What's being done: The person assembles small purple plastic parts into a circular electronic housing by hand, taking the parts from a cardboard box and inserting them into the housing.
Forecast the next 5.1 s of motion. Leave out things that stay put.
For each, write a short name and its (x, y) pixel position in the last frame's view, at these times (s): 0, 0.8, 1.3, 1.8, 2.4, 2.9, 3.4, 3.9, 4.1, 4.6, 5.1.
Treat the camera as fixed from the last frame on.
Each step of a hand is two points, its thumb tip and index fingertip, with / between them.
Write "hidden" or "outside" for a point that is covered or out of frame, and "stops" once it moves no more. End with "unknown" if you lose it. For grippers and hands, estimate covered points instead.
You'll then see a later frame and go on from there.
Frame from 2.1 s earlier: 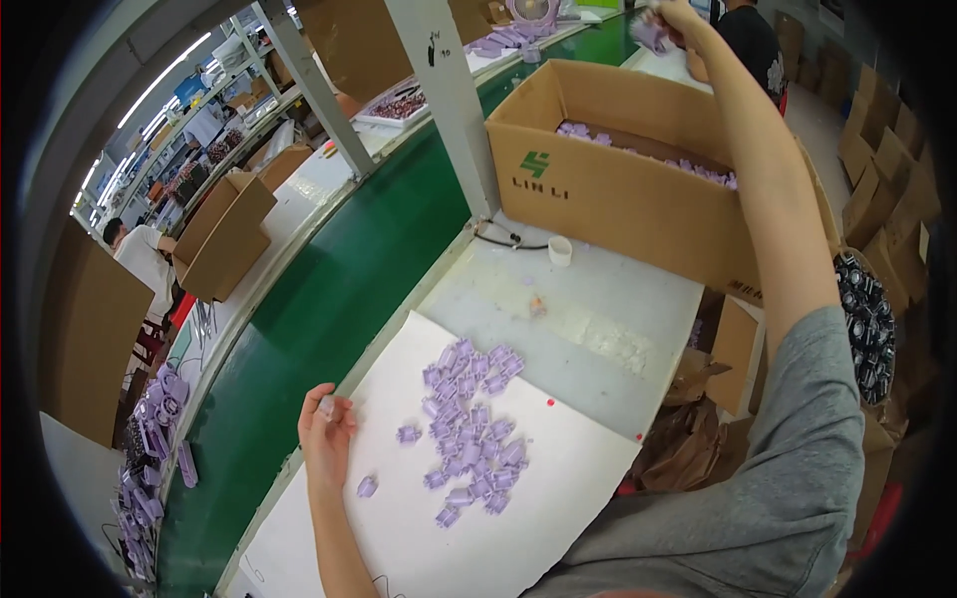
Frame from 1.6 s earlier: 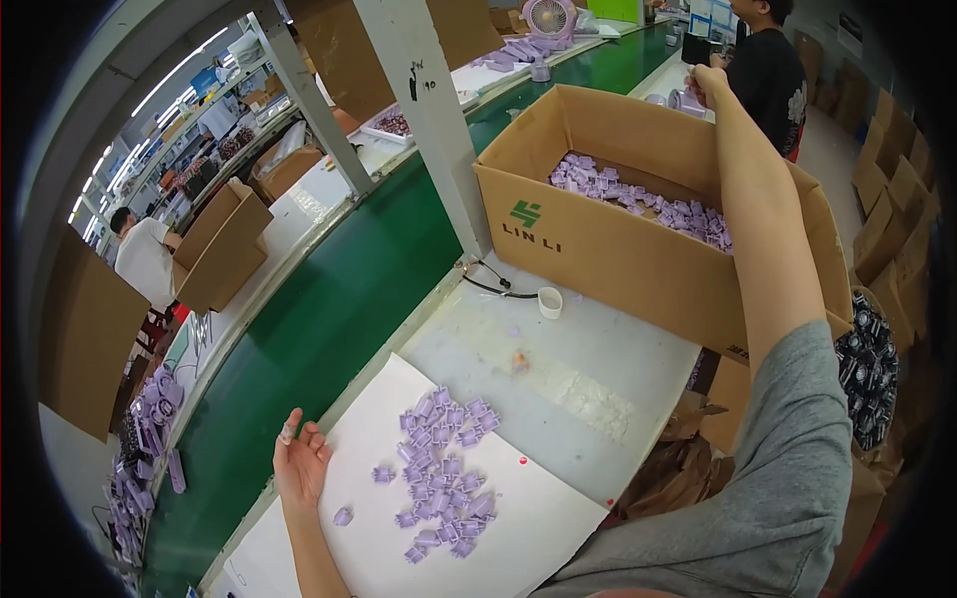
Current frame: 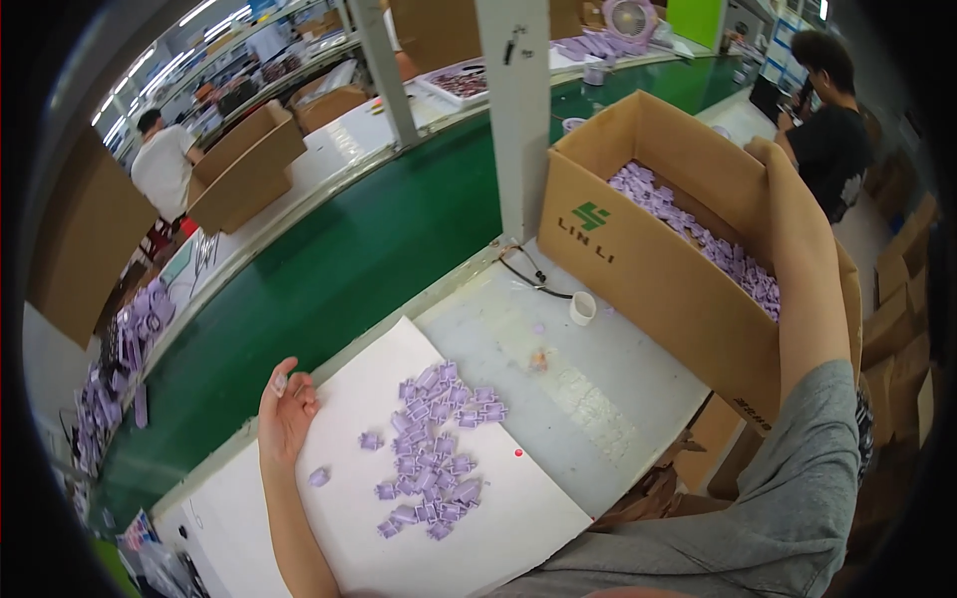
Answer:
round purple housing with wires: hidden hidden hidden hidden hidden (462, 193) (462, 193) (462, 193) (462, 193) (462, 193) (410, 222)

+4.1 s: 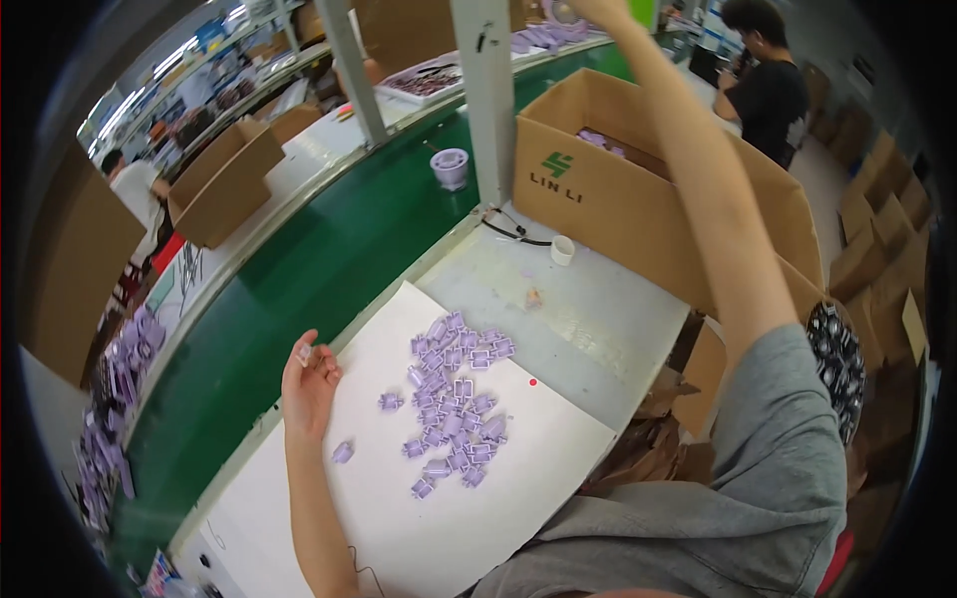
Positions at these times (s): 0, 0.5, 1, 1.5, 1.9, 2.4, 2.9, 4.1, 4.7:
round purple housing with wires: (450, 167) (450, 167) (409, 196) (328, 389) (349, 383) (345, 393) (374, 398) (379, 403) (383, 401)
small purple plastic part: (390, 401) (390, 401) (390, 401) (390, 401) (390, 401) (366, 372) (341, 362) (343, 372) (349, 370)
left hand: (305, 342)/(319, 328) (326, 336)/(336, 320) (333, 332)/(339, 317) (313, 391)/(300, 357) (313, 381)/(303, 351) (322, 378)/(318, 367) (339, 379)/(333, 374) (332, 380)/(336, 371) (342, 377)/(341, 368)
right hand: outside (379, 140)/(368, 109) (400, 223)/(394, 178) (341, 423)/(293, 359) (355, 344)/(329, 330) (386, 364)/(365, 358) (350, 357)/(337, 345) (349, 373)/(336, 342) (392, 355)/(384, 351)

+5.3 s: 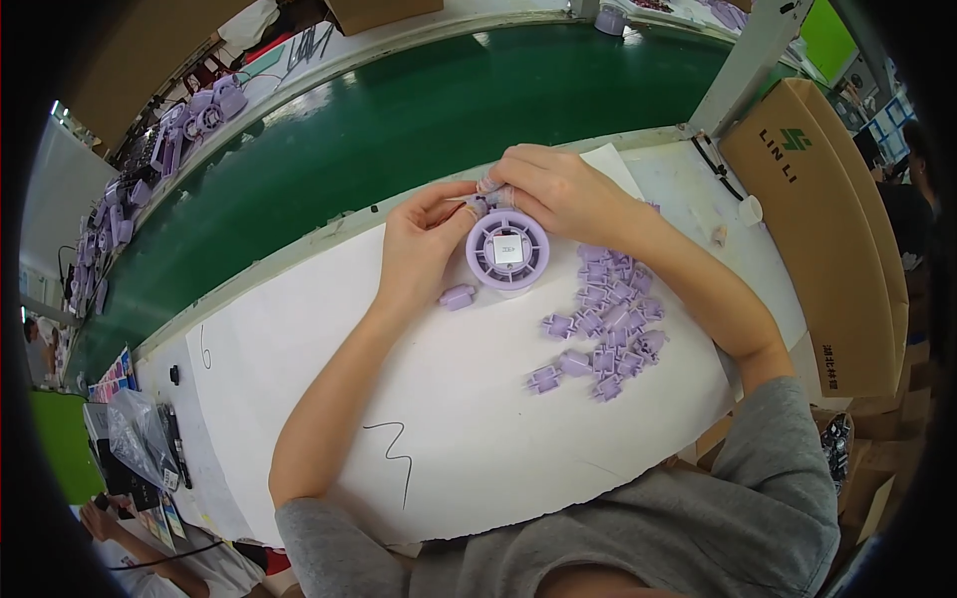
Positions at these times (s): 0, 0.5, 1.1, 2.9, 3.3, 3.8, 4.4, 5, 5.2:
round purple housing with wires: (507, 251) (501, 256) (500, 266) (489, 226) (492, 228) (492, 227) (497, 232) (503, 235) (504, 239)
small purple plastic part: (481, 202) (475, 198) (470, 199) (514, 181) (513, 175) (512, 165) (507, 172) (509, 187) (511, 185)
left hand: (470, 202)/(476, 189) (465, 203)/(471, 185) (471, 204)/(475, 192) (464, 266)/(474, 206) (471, 270)/(489, 185) (477, 267)/(501, 175) (483, 268)/(491, 180) (486, 269)/(477, 200) (484, 271)/(491, 189)
right hand: (504, 193)/(498, 181) (517, 191)/(492, 171) (503, 196)/(488, 177) (537, 194)/(503, 174) (538, 188)/(504, 154) (534, 182)/(489, 142) (523, 181)/(498, 161) (531, 189)/(507, 173) (522, 200)/(492, 170)

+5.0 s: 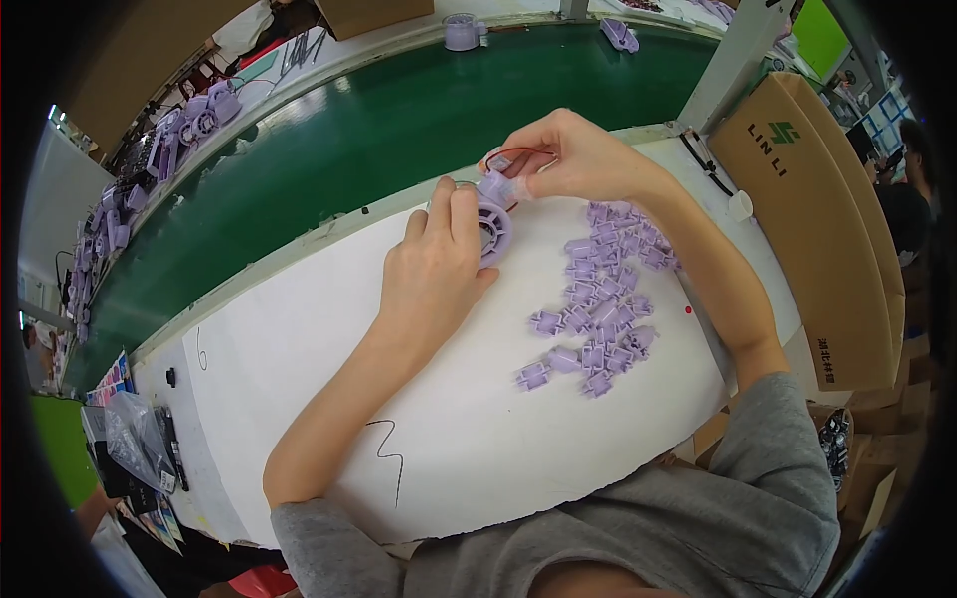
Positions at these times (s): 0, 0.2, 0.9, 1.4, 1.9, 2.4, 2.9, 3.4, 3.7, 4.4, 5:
round purple housing with wires: (481, 230) (484, 234) (389, 145) (301, 154) stops
round purple housing with wires: (462, 33) (462, 33) (462, 33) (462, 33) (462, 33) (430, 44) (446, 121) (481, 254) (471, 234) (503, 262) (518, 239)
small purple plastic part: (445, 304) (445, 304) (445, 304) (445, 304) (445, 304) (475, 307) (493, 236) (513, 160) (525, 116) (502, 181) (503, 185)
left hand: (475, 269)/(464, 200) (473, 271)/(477, 189) (393, 178)/(369, 113) (314, 151)/(293, 92) (446, 72)/(431, 31) (404, 77)/(401, 43) (366, 104)/(396, 117) (465, 217)/(465, 194) (432, 180)/(445, 139) (464, 214)/(472, 201) (477, 191)/(478, 179)
right hand: (517, 189)/(494, 173) (509, 200)/(479, 171) (555, 101)/(539, 50) (538, 148)/(515, 119) (477, 364)/(426, 341) (470, 313)/(429, 317) (484, 318)/(476, 311) (534, 265)/(480, 244) (520, 120)/(500, 98) (510, 189)/(479, 157) (508, 189)/(475, 136)

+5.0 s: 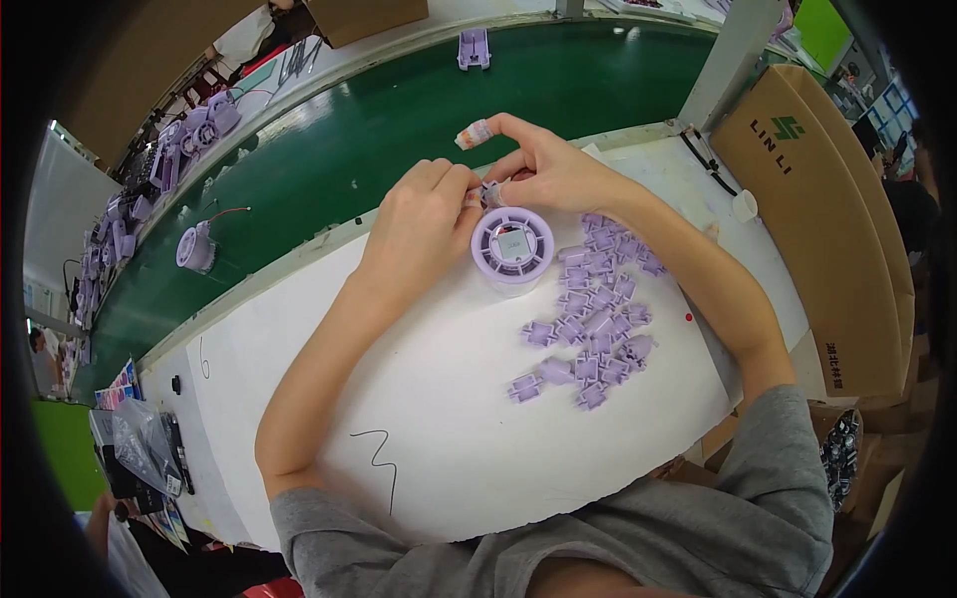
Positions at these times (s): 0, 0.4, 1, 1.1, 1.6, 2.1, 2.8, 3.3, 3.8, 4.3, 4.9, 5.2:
round purple housing with wires: (511, 247) (508, 257) (504, 231) (506, 231) (498, 222) (494, 236) (473, 242) (477, 244) (482, 216) (491, 215) (488, 228) (464, 220)
small purple plastic part: (490, 193) (487, 200) (478, 184) (480, 178) (471, 168) (471, 176) (474, 179) (479, 181) (476, 157) (484, 159) (482, 174) (480, 172)
left hand: (468, 199)/(468, 186) (459, 199)/(469, 184) (466, 191)/(469, 177) (469, 192)/(472, 178) (457, 185)/(462, 169) (470, 183)/(473, 172) (464, 180)/(476, 176) (470, 198)/(446, 166) (485, 259)/(460, 192) (484, 261)/(466, 183) (495, 262)/(495, 163) (483, 252)/(479, 160)
right hand: (499, 195)/(466, 142) (501, 202)/(471, 140) (540, 173)/(522, 161) (539, 172)/(524, 161) (503, 166)/(488, 145) (502, 176)/(479, 158) (502, 171)/(488, 158) (498, 164)/(483, 167) (500, 162)/(500, 150) (495, 161)/(478, 139) (503, 186)/(480, 158) (510, 179)/(480, 111)

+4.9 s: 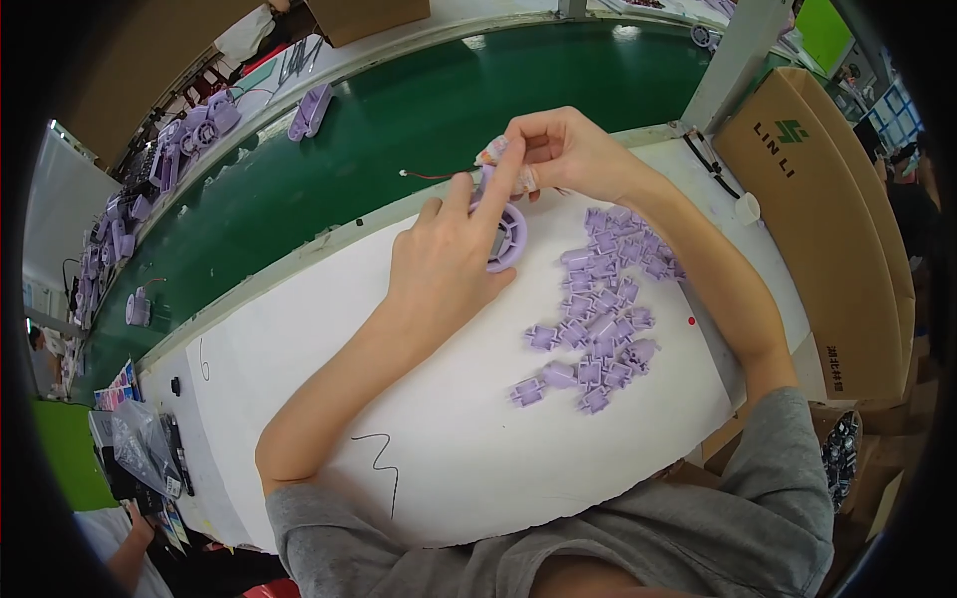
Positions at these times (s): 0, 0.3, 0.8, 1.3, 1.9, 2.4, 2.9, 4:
round purple housing with wires: (496, 235) (469, 228) (438, 180) (338, 150) (252, 187) stops
left hand: (499, 266)/(500, 166) (487, 255)/(484, 163) (446, 223)/(429, 145) (350, 156)/(332, 135) (396, 158)/(353, 118) (516, 229)/(494, 169) (515, 236)/(497, 171) (500, 232)/(490, 177)
right hand: (509, 190)/(485, 160) (515, 182)/(486, 113) (540, 113)/(529, 83) (509, 205)/(487, 190) (515, 213)/(491, 196) (530, 207)/(501, 191) (523, 210)/(500, 193) (513, 210)/(489, 198)

